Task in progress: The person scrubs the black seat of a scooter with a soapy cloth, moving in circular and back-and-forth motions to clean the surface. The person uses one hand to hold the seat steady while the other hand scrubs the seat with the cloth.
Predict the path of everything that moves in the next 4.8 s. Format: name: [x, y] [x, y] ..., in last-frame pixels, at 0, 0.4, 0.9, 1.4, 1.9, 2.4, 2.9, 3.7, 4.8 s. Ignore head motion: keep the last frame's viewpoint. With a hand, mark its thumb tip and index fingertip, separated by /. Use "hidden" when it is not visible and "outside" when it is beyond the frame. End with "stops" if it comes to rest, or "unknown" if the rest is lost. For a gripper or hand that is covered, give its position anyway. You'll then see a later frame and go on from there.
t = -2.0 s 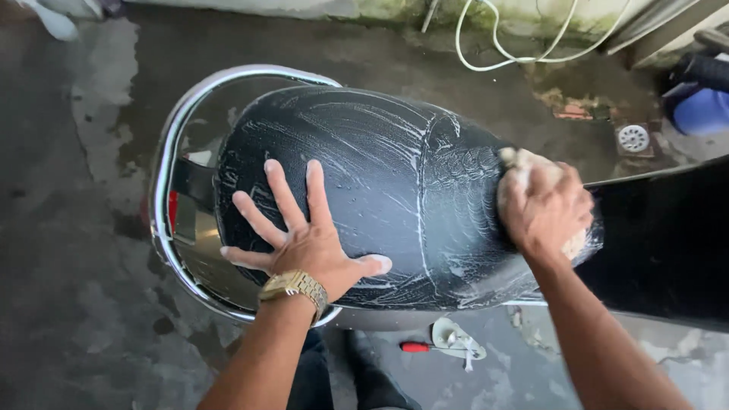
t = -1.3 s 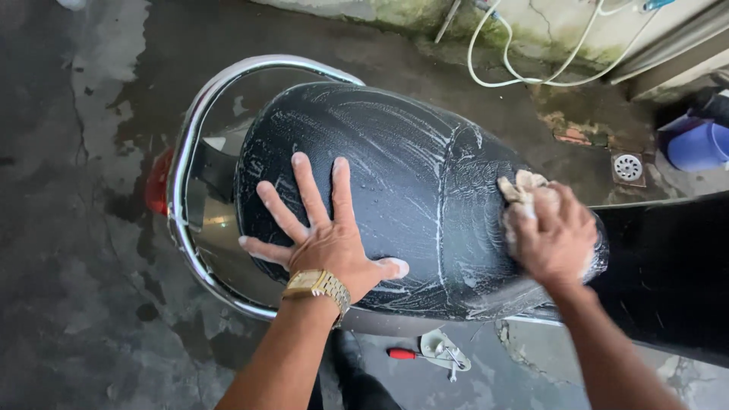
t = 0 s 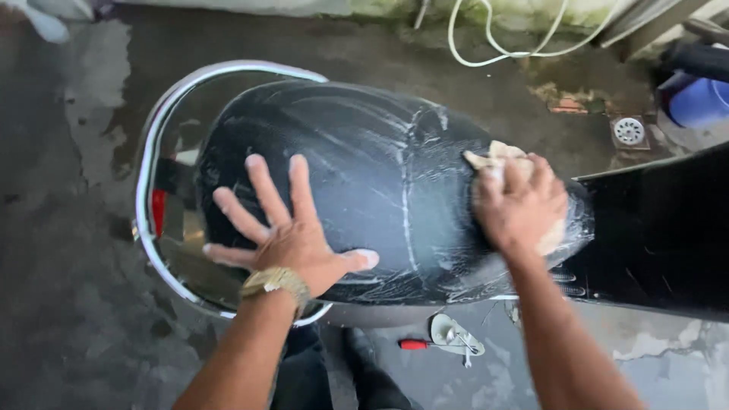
beige soapy cloth: [517, 194] [493, 196] [486, 196] [480, 190] [477, 193] [468, 210] [461, 210] [457, 192] [443, 183]
right hand: [486, 181]/[501, 173] [469, 182]/[481, 169] [455, 179]/[464, 168] [453, 170]/[463, 159] [451, 175]/[461, 163] [444, 185]/[457, 173] [436, 191]/[445, 181] [426, 173]/[440, 146] [413, 164]/[423, 144]

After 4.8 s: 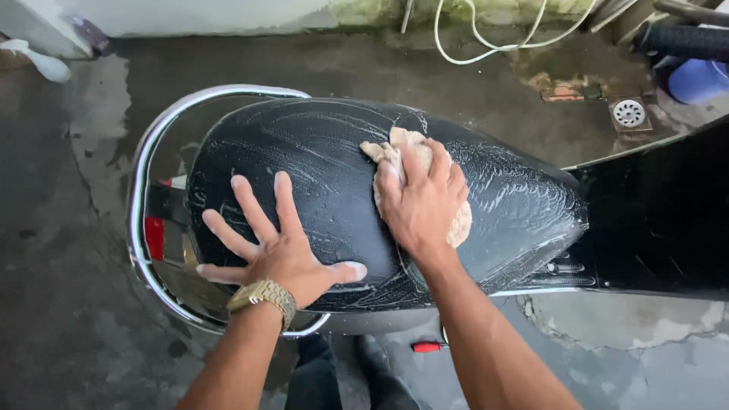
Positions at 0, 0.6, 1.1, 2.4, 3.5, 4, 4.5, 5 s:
beige soapy cloth: [418, 183] [411, 181] [402, 178] [396, 191] [392, 198] [385, 181] [381, 178] [375, 175]
right hand: [387, 168]/[396, 146] [380, 168]/[390, 147] [373, 164]/[384, 139] [361, 176]/[371, 152] [355, 184]/[362, 155] [348, 174]/[356, 145] [342, 167]/[349, 143] [335, 165]/[342, 140]

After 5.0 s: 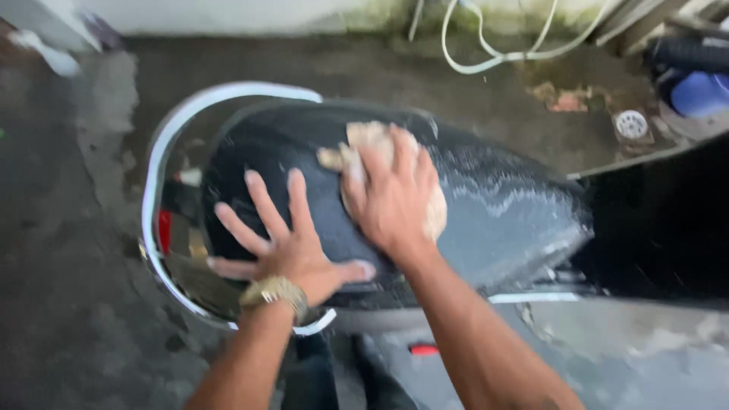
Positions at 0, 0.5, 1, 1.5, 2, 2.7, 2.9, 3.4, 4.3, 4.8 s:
beige soapy cloth: [387, 180] [384, 193] [379, 183] [382, 178] [377, 175] [374, 187] [372, 184] [369, 183] [367, 194] [370, 183]
left hand: [372, 273]/[292, 176] [372, 273]/[291, 174] [373, 275]/[291, 176] [369, 273]/[291, 173] [370, 274]/[290, 175] [371, 273]/[290, 175] [372, 274]/[289, 174] [372, 274]/[290, 176] [371, 279]/[299, 184] [356, 285]/[289, 183]
right hand: [348, 169]/[356, 144] [344, 175]/[349, 149] [342, 177]/[349, 147] [342, 163]/[350, 133] [337, 168]/[347, 136] [333, 179]/[342, 144] [331, 179]/[340, 147] [328, 179]/[337, 144] [327, 181]/[335, 145] [329, 180]/[342, 143]

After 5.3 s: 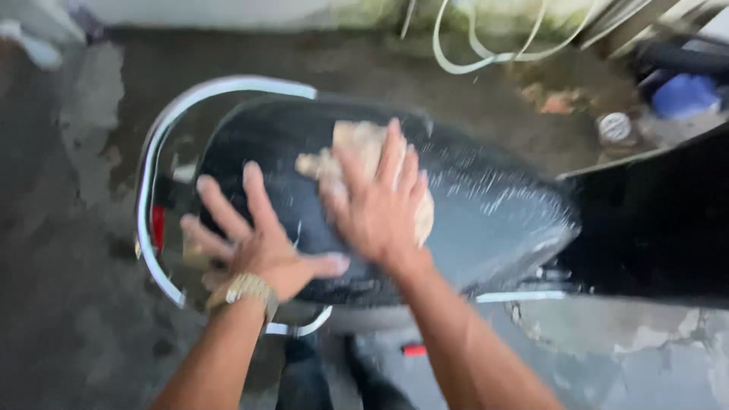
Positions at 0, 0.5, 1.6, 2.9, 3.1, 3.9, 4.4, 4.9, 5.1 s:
beige soapy cloth: [370, 179] [372, 174] [351, 170] [342, 176] [340, 176] [336, 188] stops
right hand: [325, 188]/[336, 146] [326, 178]/[339, 138] [302, 177]/[321, 124] [295, 185]/[329, 127] [293, 186]/[329, 129] [291, 196]/[328, 141] [287, 192]/[324, 135] stops

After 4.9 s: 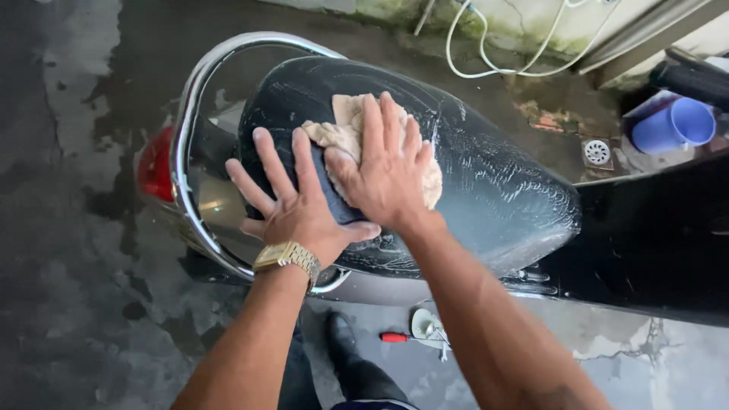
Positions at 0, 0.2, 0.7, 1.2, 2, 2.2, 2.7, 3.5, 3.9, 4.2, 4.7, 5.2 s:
beige soapy cloth: [379, 150] [380, 150] [384, 151] [387, 148] [383, 139] [382, 146] [379, 137] [374, 136] [376, 141] [382, 144] [382, 144] [379, 154]
right hand: [333, 151]/[369, 100] [333, 152]/[369, 99] [335, 151]/[370, 100] [338, 143]/[371, 91] [334, 137]/[367, 87] [335, 143]/[368, 93] [333, 138]/[367, 88] [331, 137]/[365, 85] [331, 139]/[368, 88] [335, 139]/[369, 89] [333, 142]/[366, 91] [336, 155]/[359, 104]

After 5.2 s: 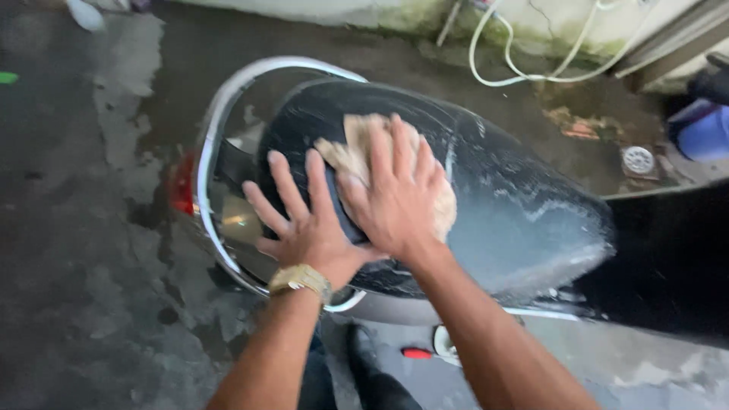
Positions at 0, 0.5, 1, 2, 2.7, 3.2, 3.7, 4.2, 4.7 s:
beige soapy cloth: [391, 175] [421, 170] [445, 185] [479, 186] [516, 210] [543, 227] [592, 228] [536, 277] [537, 289]
right hand: [347, 177]/[371, 126] [387, 172]/[393, 143] [416, 184]/[418, 156] [454, 179]/[459, 153] [488, 212]/[489, 182] [522, 212]/[535, 199] [597, 224]/[614, 224] [545, 264]/[564, 271] [557, 278]/[570, 276]

